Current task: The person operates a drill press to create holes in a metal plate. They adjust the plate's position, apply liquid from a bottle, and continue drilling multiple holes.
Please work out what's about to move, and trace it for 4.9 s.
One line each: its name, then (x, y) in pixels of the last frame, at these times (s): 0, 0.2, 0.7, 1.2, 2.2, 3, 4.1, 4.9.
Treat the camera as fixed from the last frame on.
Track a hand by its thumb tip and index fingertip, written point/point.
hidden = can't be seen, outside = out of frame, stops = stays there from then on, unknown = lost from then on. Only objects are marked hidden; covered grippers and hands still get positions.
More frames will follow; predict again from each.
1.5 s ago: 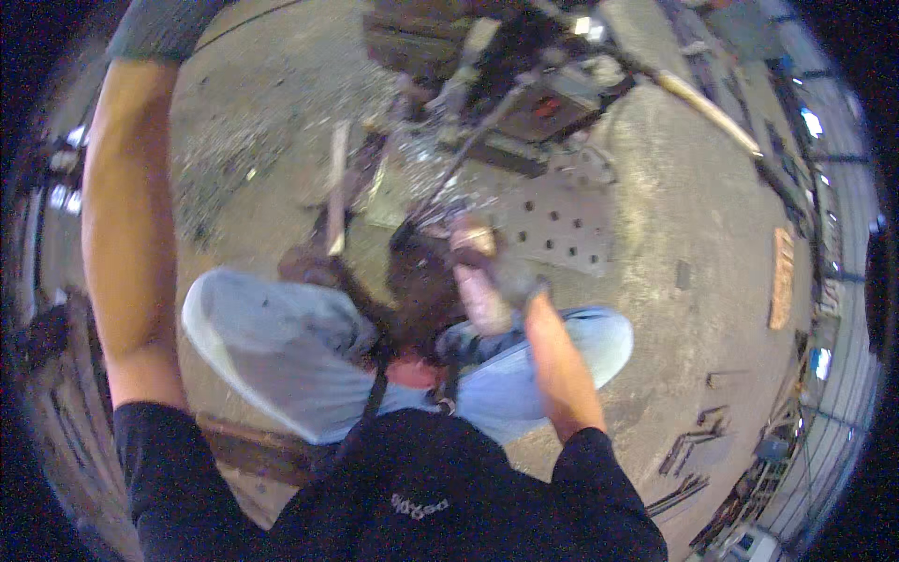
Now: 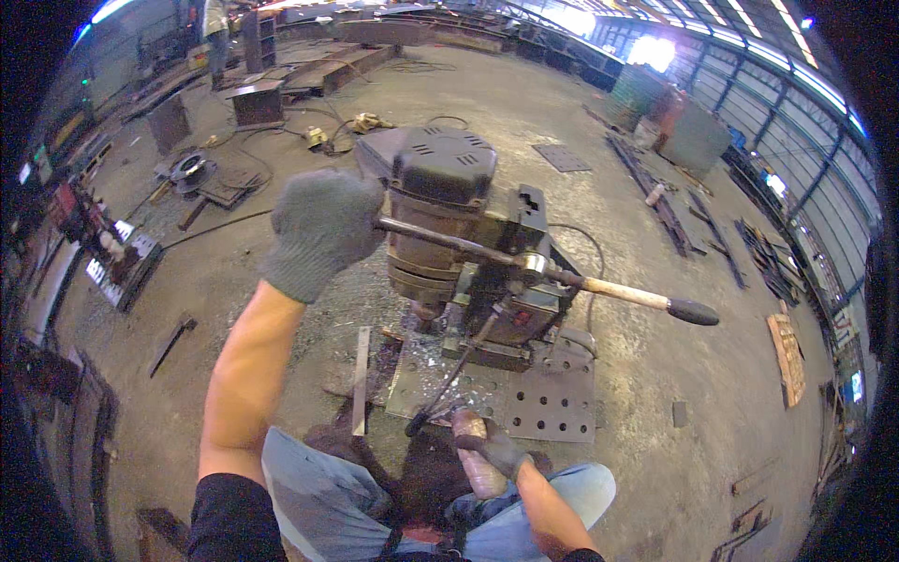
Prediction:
three-spoke drill press feed handle: (534, 264) (529, 267) (532, 268) (529, 267) (531, 264) (539, 266) (506, 266) (547, 261)
left hand: (370, 218)/(354, 210) (370, 217)/(354, 209) (371, 218)/(356, 209) (373, 216)/(355, 209) (382, 213)/(362, 207) (426, 191)/(416, 181) (359, 202)/(340, 194) (426, 193)/(419, 186)

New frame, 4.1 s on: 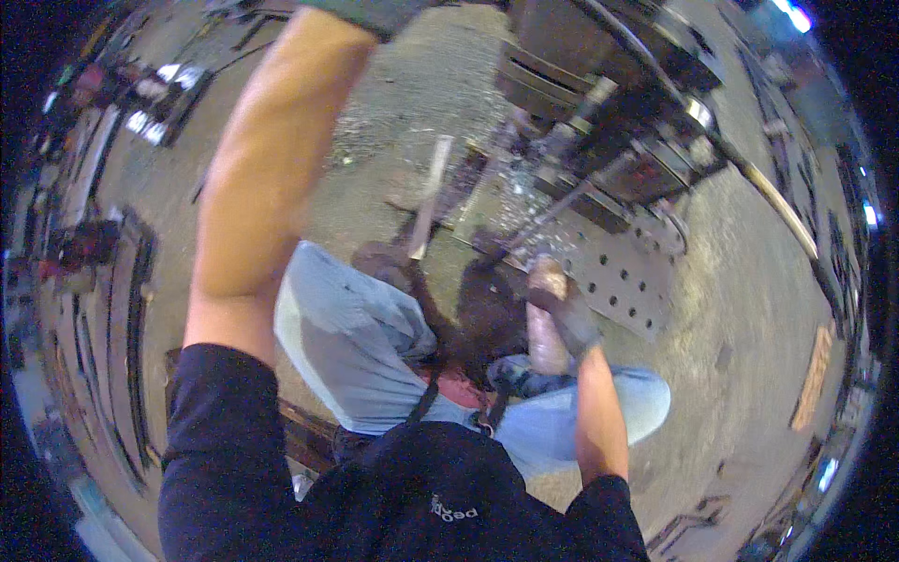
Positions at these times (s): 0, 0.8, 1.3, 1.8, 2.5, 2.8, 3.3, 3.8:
plastic squeeze bottle: (546, 315) hidden hidden (556, 320) (727, 360) (660, 421) (546, 446) (529, 462)
three-spoke drill press feed handle: (698, 114) (723, 139) (725, 138) (713, 140) (732, 135) (770, 239) (653, 110) (633, 101)

